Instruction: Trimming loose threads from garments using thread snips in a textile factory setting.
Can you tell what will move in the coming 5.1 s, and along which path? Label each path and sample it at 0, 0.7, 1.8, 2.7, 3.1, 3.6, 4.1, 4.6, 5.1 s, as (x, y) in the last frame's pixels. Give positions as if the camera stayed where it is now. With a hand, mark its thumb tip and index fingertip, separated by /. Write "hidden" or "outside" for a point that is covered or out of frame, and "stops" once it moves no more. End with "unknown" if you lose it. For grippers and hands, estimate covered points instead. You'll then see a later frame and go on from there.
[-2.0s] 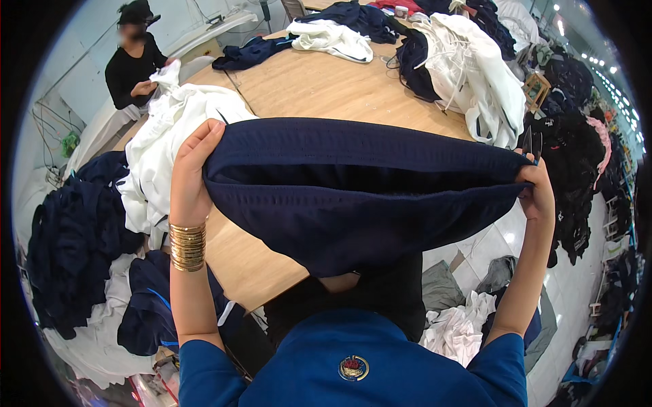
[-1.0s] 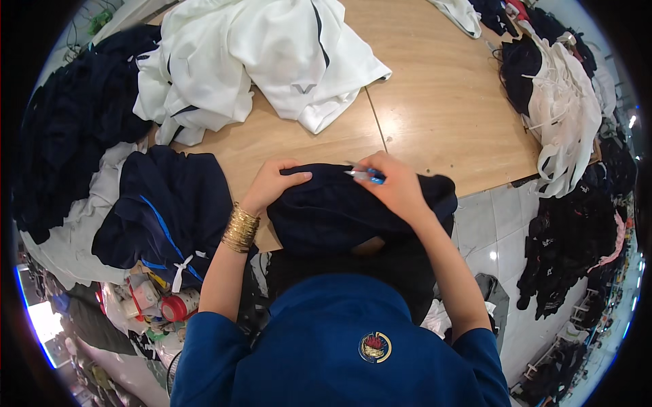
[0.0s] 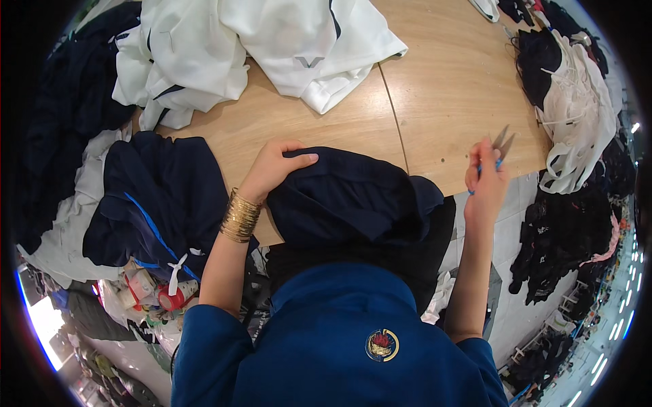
navy blue shorts: (346, 198) (385, 220) (419, 236) (407, 215) (459, 200) (461, 204) (456, 198) (458, 193) (471, 222)
blue-handled thread snips: (496, 155) (466, 188) (453, 241) (453, 207) (557, 234) (563, 241) (564, 235) (579, 240) (534, 220)
left hand: (315, 158)/(312, 160) (391, 189)/(391, 180) (425, 219)/(429, 213) (416, 192)/(425, 168) (290, 41)/(308, 31) (255, 42)/(280, 33) (275, 48)/(299, 41) (280, 47)/(313, 42) (499, 240)/(508, 158)
right hand: (470, 144)/(462, 153) (441, 194)/(444, 194) (448, 247)/(460, 236) (444, 212)/(460, 201) (542, 231)/(537, 215) (551, 237)/(543, 220) (551, 231)/(542, 216) (564, 227)/(557, 214) (505, 214)/(513, 188)

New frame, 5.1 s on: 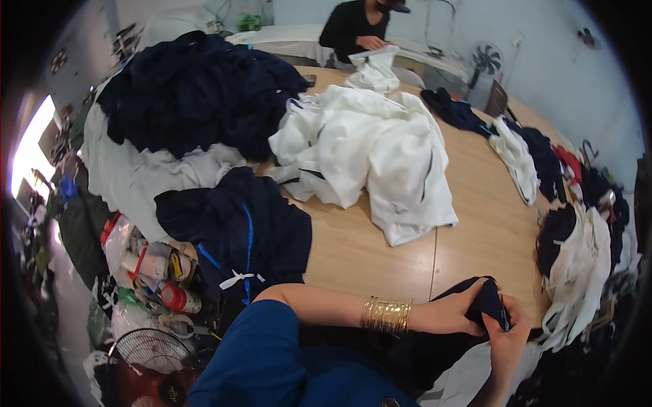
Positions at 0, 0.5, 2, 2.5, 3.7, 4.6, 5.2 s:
navy blue shorts: (464, 321) (385, 143) hidden hidden hidden hidden hidden
blue-handled thread snips: (505, 317) (542, 280) (468, 303) (470, 290) (470, 294) (478, 292) (486, 293)
white drawstring shorts: (341, 148) (341, 148) (341, 148) (341, 148) (341, 148) (341, 148) (444, 102)
left hand: (481, 335)/(496, 286) (331, 34)/(355, 26) (399, 241)/(407, 227) (396, 239)/(404, 225) (393, 240)/(402, 225) (407, 181)/(416, 169) (468, 33)/(466, 37)
right hand: (486, 313)/(493, 298) (532, 262)/(526, 259) (469, 306)/(475, 297) (471, 294)/(480, 286) (470, 295)/(475, 290) (481, 297)/(486, 290) (482, 289)/(485, 284)

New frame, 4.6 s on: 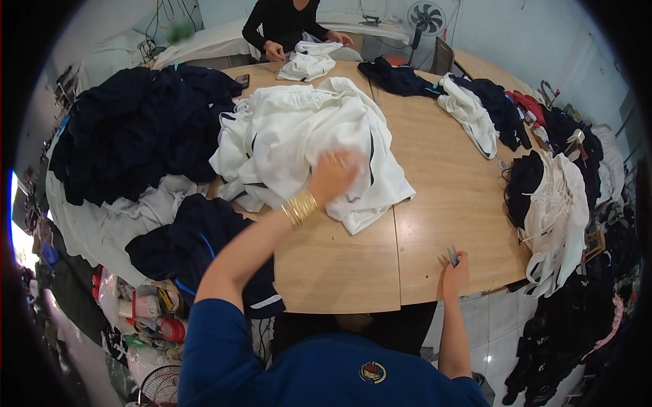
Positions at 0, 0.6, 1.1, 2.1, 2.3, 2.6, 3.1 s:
blue-handled thread snips: (451, 258) (460, 259) (496, 285) (413, 302) (394, 274) (456, 261) (506, 271)
white drawstring shorts: (290, 142) (353, 93) (406, 251) (416, 233) (414, 232) (426, 242) (417, 265)
left hand: (352, 168)/(359, 154) (380, 7)/(382, 11) (388, 73)/(392, 81) (359, 254)/(365, 242) (375, 251)/(376, 245) (395, 238)/(393, 244) (377, 208)/(381, 216)
right hand: (455, 262)/(459, 255) (455, 256)/(457, 250) (484, 275)/(484, 278) (410, 296)/(415, 286) (387, 273)/(402, 257) (448, 259)/(456, 250) (487, 284)/(484, 275)

